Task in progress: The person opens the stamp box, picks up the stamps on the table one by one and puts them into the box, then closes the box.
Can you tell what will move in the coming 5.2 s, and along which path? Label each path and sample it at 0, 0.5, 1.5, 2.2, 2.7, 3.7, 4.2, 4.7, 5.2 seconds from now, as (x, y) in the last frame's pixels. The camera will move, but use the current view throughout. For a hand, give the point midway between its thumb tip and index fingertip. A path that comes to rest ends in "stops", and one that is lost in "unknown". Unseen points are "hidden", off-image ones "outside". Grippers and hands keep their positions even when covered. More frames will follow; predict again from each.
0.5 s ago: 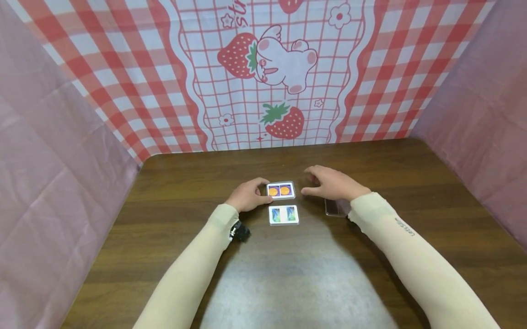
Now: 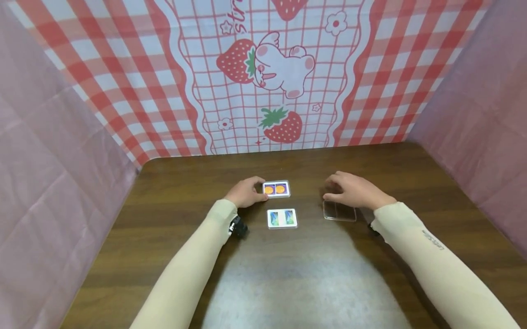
clear box with blue-green stamps: (282, 218) (282, 218) (282, 218) (279, 211) (276, 206) stops
clear plastic lid: (339, 210) (339, 210) (339, 210) (339, 210) (340, 210) (335, 207) (301, 197) (275, 202) (274, 203)
left hand: (272, 188) (269, 182) (276, 219) (273, 213) (271, 206) stops
right hand: (329, 191) (335, 196) (340, 197) (340, 196) (344, 203) (342, 209) (310, 200) (283, 203) (283, 203)

